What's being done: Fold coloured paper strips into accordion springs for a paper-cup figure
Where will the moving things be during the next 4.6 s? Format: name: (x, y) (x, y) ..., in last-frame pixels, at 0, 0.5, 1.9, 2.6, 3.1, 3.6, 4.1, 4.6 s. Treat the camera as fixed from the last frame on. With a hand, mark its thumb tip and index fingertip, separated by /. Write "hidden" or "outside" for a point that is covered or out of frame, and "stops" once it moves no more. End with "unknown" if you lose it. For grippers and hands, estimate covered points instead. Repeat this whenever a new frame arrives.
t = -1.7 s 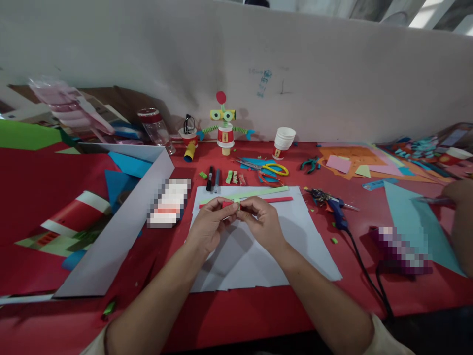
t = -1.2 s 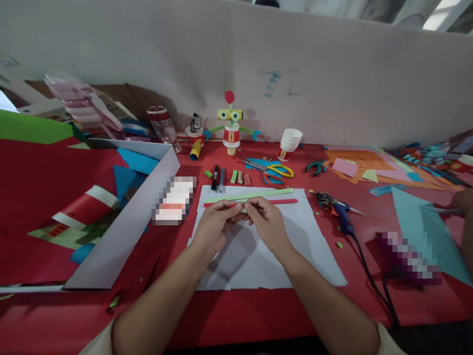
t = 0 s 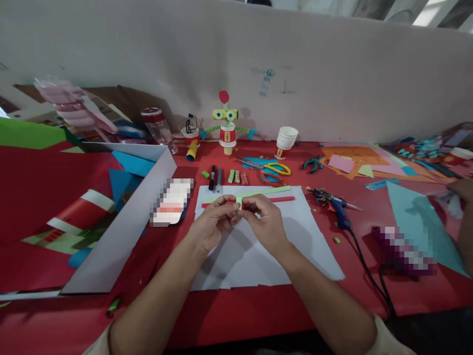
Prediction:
right hand: (240, 211)/(241, 207) (240, 211)/(239, 205) (238, 214)/(240, 205) (241, 210)/(240, 204) (244, 205)/(240, 200) stops

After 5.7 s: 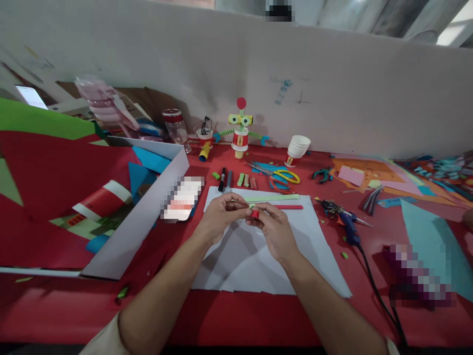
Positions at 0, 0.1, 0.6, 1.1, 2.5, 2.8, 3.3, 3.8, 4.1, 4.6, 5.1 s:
right hand: (255, 207)/(253, 209) (258, 205)/(253, 207) (253, 206)/(252, 204) (251, 210)/(253, 209) (248, 215)/(248, 201) (247, 216)/(243, 204) (248, 217)/(241, 208) (251, 216)/(244, 210) (248, 215)/(250, 199) (252, 209)/(252, 204) (252, 210)/(250, 210)

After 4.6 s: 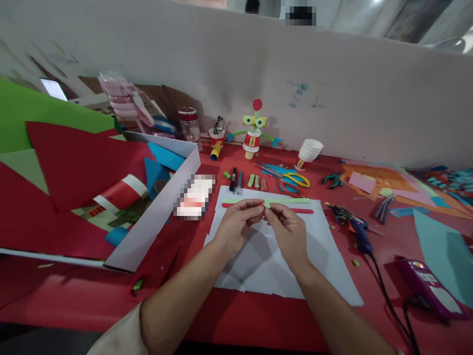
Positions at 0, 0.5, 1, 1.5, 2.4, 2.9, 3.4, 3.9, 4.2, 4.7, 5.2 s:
red and green folded paper spring: (267, 206) (265, 211) (261, 211) (263, 215) (266, 214) (262, 208) (265, 205) (263, 213) (262, 212) (262, 210) (261, 208)

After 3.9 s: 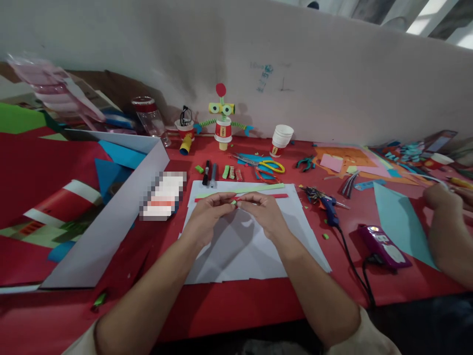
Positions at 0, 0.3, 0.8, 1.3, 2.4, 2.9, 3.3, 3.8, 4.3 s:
left hand: (238, 206)/(235, 196) (237, 203)/(228, 199) (233, 200)/(226, 198) (232, 198)/(226, 197) (235, 199)/(228, 190) (237, 199)/(234, 192) (233, 199)/(229, 192) (235, 200)/(230, 195) (236, 202)/(234, 195)
right hand: (238, 202)/(237, 201) (238, 202)/(233, 201) (241, 206)/(227, 197) (244, 206)/(226, 195) (239, 197)/(236, 195) (239, 200)/(234, 198) (232, 205)/(232, 200) (235, 205)/(233, 201) (238, 206)/(232, 205)

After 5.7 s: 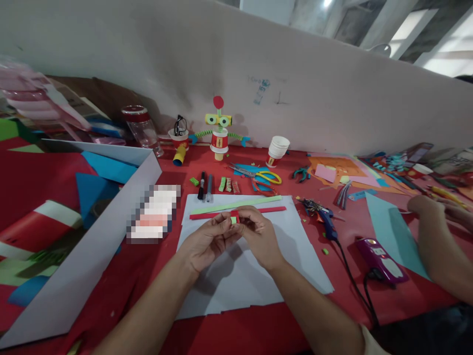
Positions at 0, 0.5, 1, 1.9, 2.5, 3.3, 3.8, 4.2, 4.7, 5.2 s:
red and green folded paper spring: (234, 218) (231, 214) (235, 214) (228, 212) (227, 210) (227, 210) (226, 209) (224, 209) (228, 210) (234, 217)
blue hot glue gun: (323, 213) (323, 213) (323, 213) (305, 222) (285, 232) (271, 233) (272, 235) (326, 206) (327, 218) (327, 218)
left hand: (233, 220)/(228, 217) (227, 219)/(224, 212) (232, 217)/(225, 213) (225, 217)/(221, 209) (223, 215)/(220, 210) (223, 215)/(218, 215) (224, 216)/(220, 212) (222, 213)/(220, 209) (226, 215)/(223, 211) (233, 220)/(229, 218)
right hand: (234, 223)/(233, 218) (232, 223)/(233, 207) (236, 221)/(233, 214) unknown

